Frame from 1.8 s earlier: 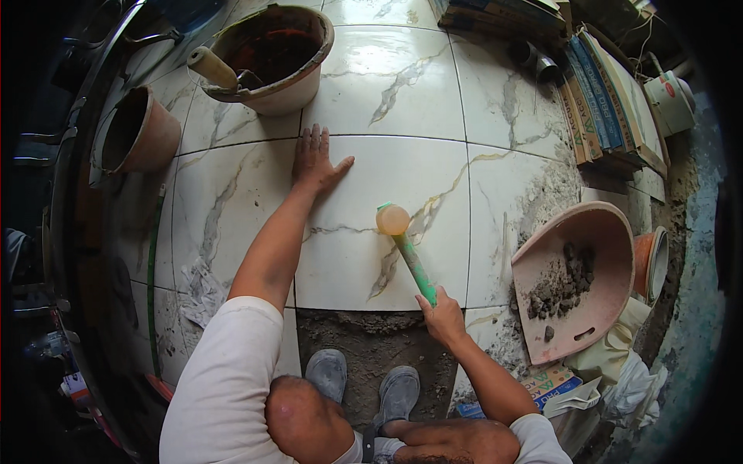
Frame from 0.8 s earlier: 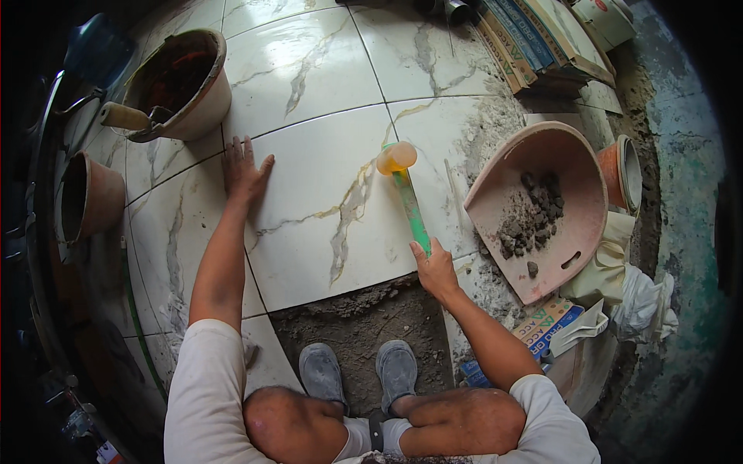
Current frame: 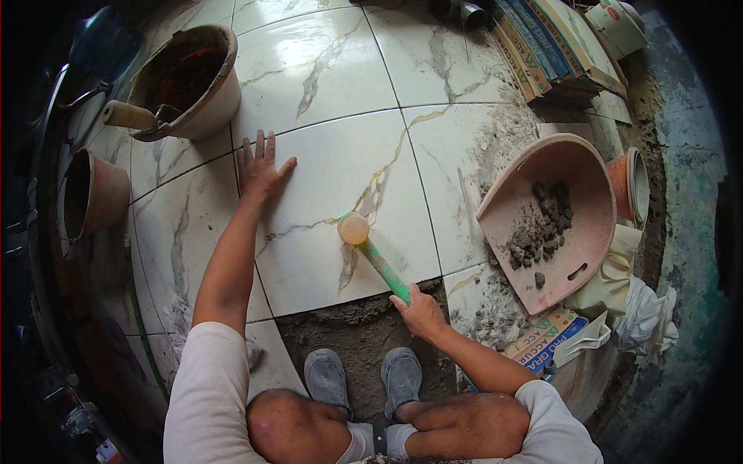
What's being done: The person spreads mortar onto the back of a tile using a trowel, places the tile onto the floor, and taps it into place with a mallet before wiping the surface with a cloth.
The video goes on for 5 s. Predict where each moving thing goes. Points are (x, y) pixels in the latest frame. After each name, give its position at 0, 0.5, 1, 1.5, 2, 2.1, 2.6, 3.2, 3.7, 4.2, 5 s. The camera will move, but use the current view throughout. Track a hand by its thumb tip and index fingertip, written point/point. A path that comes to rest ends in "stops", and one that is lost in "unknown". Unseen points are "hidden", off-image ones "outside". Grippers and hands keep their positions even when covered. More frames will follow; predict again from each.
rubber mallet with orange head and green handle: (368, 248) (386, 270) (360, 281) (354, 291) (354, 291) (340, 282) (330, 300) (395, 190) (365, 218) (349, 202) (458, 159)
left hand: (294, 162)/(267, 133) (313, 162)/(288, 128) unknown
right hand: (393, 298)/(411, 296) (393, 313)/(405, 295) (393, 321)/(411, 316) (388, 328)/(403, 315) (392, 329)/(408, 320) (383, 329)/(398, 319) (376, 335)/(392, 324) (374, 274)/(390, 268) (387, 270)/(405, 271) (379, 254)/(398, 250) (459, 219)/(475, 213)

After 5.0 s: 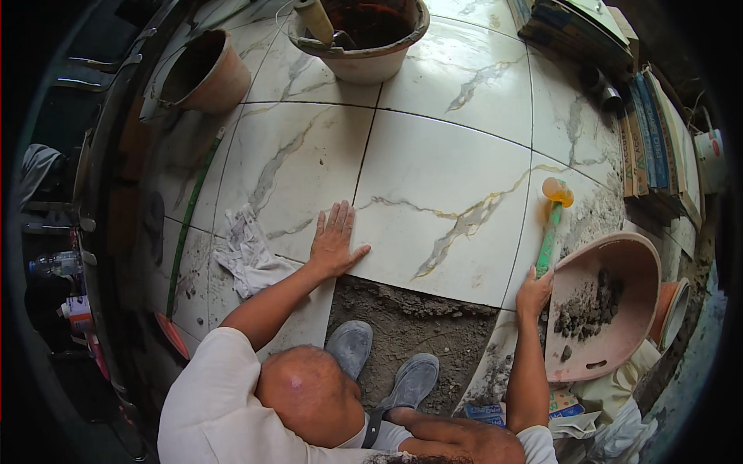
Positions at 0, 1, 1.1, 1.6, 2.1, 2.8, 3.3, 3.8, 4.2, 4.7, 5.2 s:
mortar bucket with wooden-handled trowel: (362, 35) (284, 55) (242, 94) (180, 251) (177, 243) stops
left hand: (368, 245)/(349, 204) (219, 54)/(228, 59) (185, 109)/(191, 112) (166, 303)/(173, 293) (321, 264)/(313, 248) (411, 129)/(396, 94) (405, 114)/(390, 87) (382, 172)/(370, 136) (342, 303)/(339, 266) (337, 298)/(337, 279) (275, 281)/(260, 260)
right hand: (534, 268)/(547, 270) (521, 269)/(540, 260) (516, 268)/(537, 258) (505, 272)/(523, 255) (462, 220)/(494, 197) (455, 170)/(491, 157) (495, 163)/(529, 153) (478, 289)/(513, 265) (475, 355)/(501, 327) (490, 305)/(502, 278) (494, 273)/(511, 251)

